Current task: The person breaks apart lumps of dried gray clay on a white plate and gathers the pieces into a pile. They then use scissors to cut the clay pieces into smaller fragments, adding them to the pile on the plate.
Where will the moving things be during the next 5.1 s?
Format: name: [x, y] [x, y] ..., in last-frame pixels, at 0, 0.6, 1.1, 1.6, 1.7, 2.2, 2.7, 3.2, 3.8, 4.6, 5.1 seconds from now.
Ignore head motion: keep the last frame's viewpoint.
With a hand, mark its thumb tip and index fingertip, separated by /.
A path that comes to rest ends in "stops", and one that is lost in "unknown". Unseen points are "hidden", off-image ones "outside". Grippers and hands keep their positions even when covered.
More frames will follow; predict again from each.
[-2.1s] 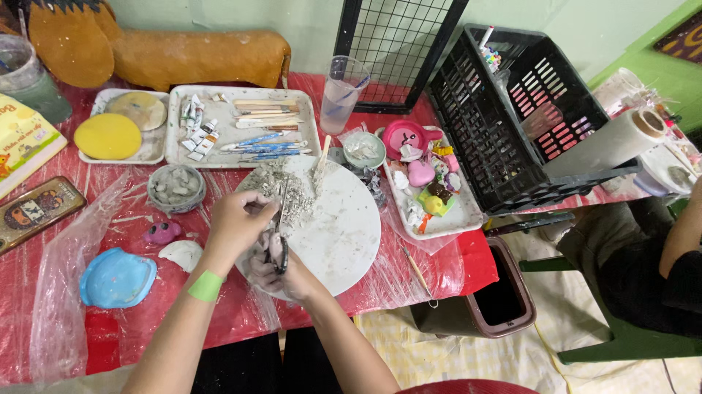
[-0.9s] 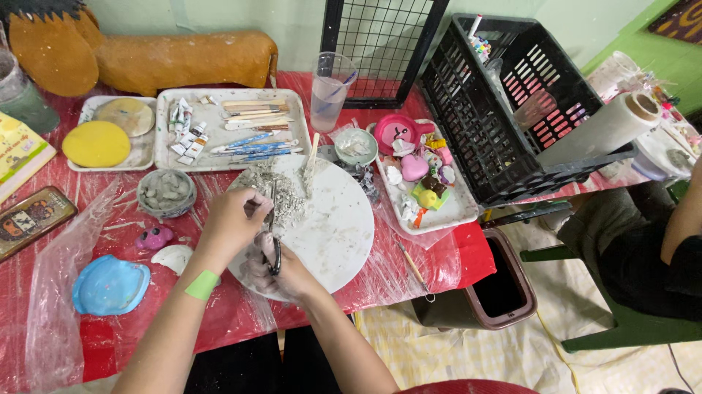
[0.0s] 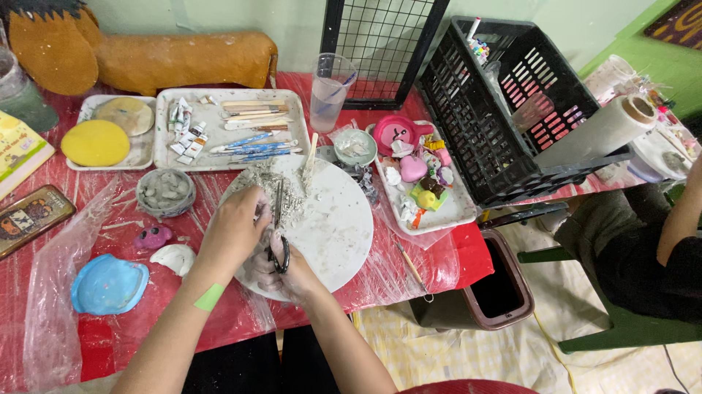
black-handled scissors: [278, 227] [283, 226] [283, 226] [283, 227] [283, 227] [286, 227] [273, 232] [275, 228] [272, 231] [322, 180] [306, 173]
left hand: [266, 210]/[261, 200] [268, 207]/[270, 194] [259, 213]/[269, 199] [258, 207]/[265, 192] [255, 211]/[265, 193] [267, 205]/[268, 193] [263, 211]/[264, 201] [269, 208]/[268, 200] [269, 208]/[259, 197] [259, 221]/[267, 207] [260, 234]/[253, 223]
right hand: [277, 231]/[273, 262] [283, 232]/[269, 249] [280, 233]/[273, 255] [281, 232]/[267, 245] [281, 232]/[267, 246] [283, 233]/[268, 244] [276, 243]/[261, 259] [277, 233]/[265, 259] [268, 240]/[261, 258] [333, 197]/[332, 174] [289, 194]/[305, 172]

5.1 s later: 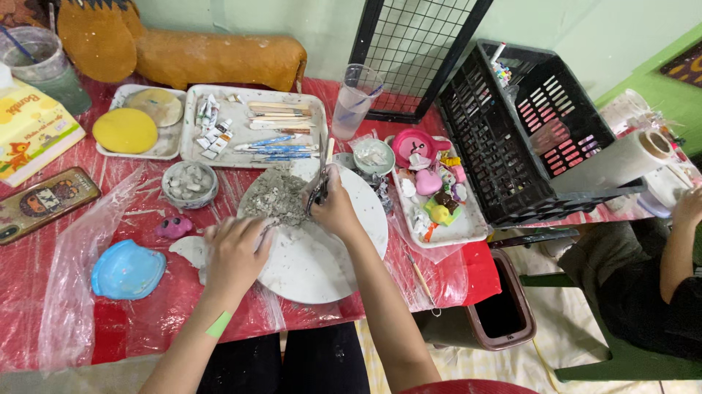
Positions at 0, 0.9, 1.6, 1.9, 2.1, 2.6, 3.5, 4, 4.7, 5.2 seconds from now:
black-handled scissors: [321, 177] [333, 174] [339, 173] [336, 175] [337, 172] [335, 174] [338, 177] [373, 229] [330, 254] [313, 259]
large gray clay lump: [203, 276] [203, 276] [203, 276] [203, 276] [203, 276] [203, 276] [203, 276] [222, 275] [265, 244] [297, 225]
pile of gray clay fragments: [279, 197] [284, 196] [287, 194] [287, 196] [286, 194] [286, 195] [292, 196] [299, 188] stops
left hand: [273, 234]/[266, 222] [302, 224]/[295, 198] [309, 230]/[297, 218] [305, 237]/[296, 214] [303, 247]/[295, 217] [300, 247]/[289, 218] [286, 223]/[285, 216] [226, 287]/[215, 261] [254, 246]/[254, 237] [297, 238]/[294, 216]
right hand: [302, 196]/[320, 177] [316, 187]/[327, 179] [320, 185]/[331, 180] [317, 187]/[328, 180] [316, 185]/[327, 177] [314, 187]/[326, 180] [317, 189]/[329, 184] [365, 233]/[366, 222] [321, 287]/[310, 263] [295, 293]/[301, 269]

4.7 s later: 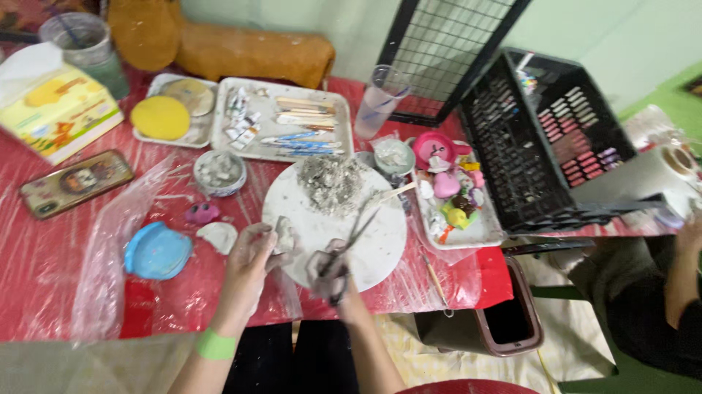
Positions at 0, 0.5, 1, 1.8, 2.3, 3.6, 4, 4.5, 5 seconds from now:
black-handled scissors: [346, 250] [329, 254] [317, 241] [328, 243] [324, 236] [334, 245] [327, 247] [328, 240] [320, 242]
large gray clay lump: [284, 235] [316, 219] [310, 207] [319, 212] [312, 208] [328, 210] [326, 206] [322, 198] [321, 201]
left hand: [272, 238]/[271, 229] [315, 233]/[312, 211] [309, 217]/[307, 197] [319, 220]/[318, 203] [313, 214]/[308, 199] [330, 222]/[325, 201] [329, 218]/[323, 198] [322, 210]/[315, 191] [322, 213]/[317, 194]
right hand: [336, 281]/[325, 257] [310, 285]/[316, 263] [299, 261]/[300, 256] [319, 254]/[313, 263] [326, 244]/[313, 258] [323, 265]/[316, 253] [315, 262]/[312, 246] [329, 253]/[316, 258] [306, 254]/[303, 242]

